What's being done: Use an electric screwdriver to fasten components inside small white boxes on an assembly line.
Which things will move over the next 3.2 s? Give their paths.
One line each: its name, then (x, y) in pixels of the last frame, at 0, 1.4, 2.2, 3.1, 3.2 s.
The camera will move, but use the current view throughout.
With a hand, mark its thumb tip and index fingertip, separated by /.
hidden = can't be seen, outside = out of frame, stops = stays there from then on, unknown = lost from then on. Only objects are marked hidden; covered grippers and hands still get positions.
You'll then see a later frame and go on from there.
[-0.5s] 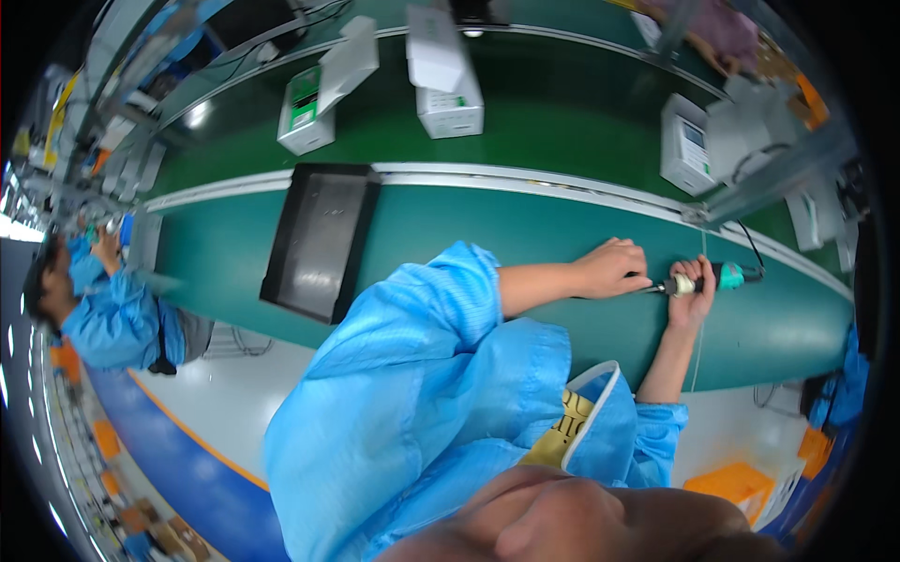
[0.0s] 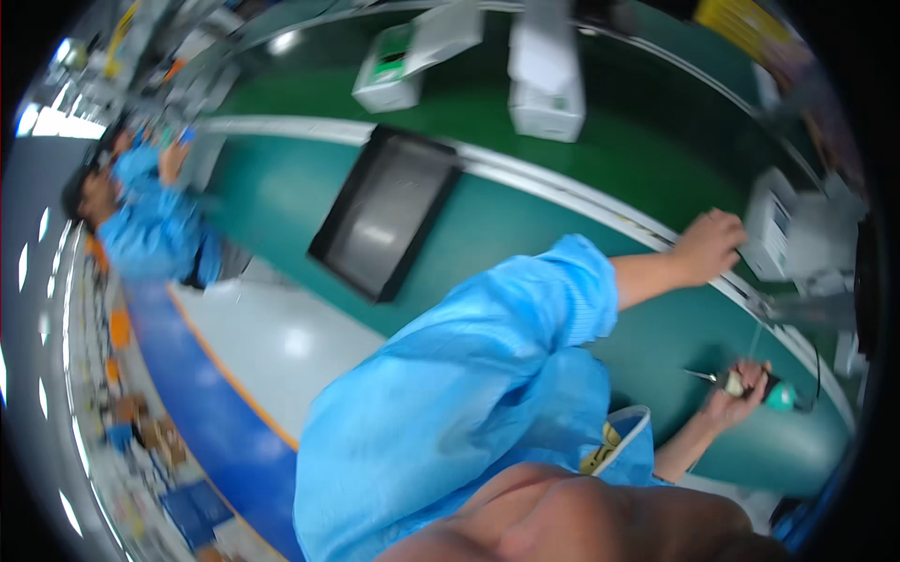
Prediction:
white handheld device with screen: (776, 229) (776, 229) (706, 188) (713, 171) (713, 171)
left hand: (731, 261)/(737, 244) (712, 193)/(690, 188) (734, 182)/(728, 151) (729, 134)/(712, 97) (729, 132)/(711, 96)

